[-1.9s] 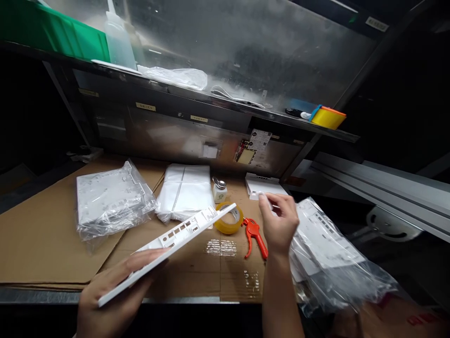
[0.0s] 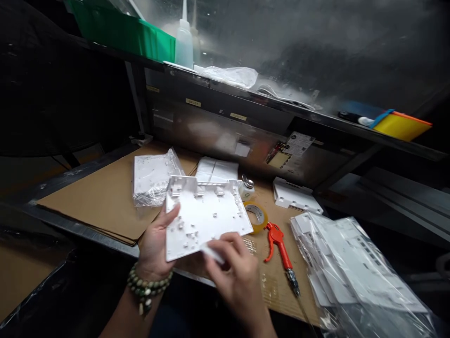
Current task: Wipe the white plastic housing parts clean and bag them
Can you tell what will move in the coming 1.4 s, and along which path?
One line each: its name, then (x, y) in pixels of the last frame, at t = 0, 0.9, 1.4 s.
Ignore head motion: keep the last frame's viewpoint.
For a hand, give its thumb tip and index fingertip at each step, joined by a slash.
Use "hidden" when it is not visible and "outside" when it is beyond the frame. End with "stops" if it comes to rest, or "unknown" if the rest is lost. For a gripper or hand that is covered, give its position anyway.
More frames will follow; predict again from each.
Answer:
white plastic housing with port cutouts: (205, 216) (196, 234) (191, 243)
small white wiping cloth: (212, 253) (262, 218) (264, 212)
right hand: (212, 255)/(208, 248) (262, 222)/(259, 215) (268, 216)/(266, 210)

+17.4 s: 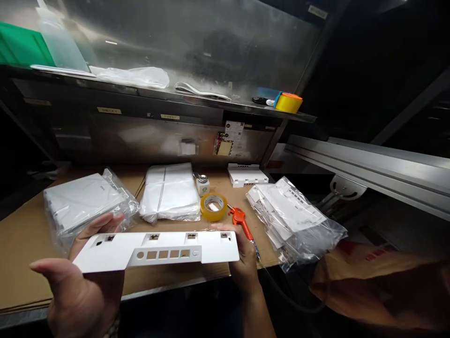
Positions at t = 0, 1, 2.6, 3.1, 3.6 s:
white plastic housing with port cutouts: (158, 252) (176, 248) (259, 164) (232, 165) (232, 165)
left hand: (26, 254)/(112, 218) (59, 244)/(129, 206) (157, 261)/(160, 250) unknown
right hand: (221, 242)/(218, 229) (232, 243)/(225, 227) (273, 146)/(274, 152) unknown

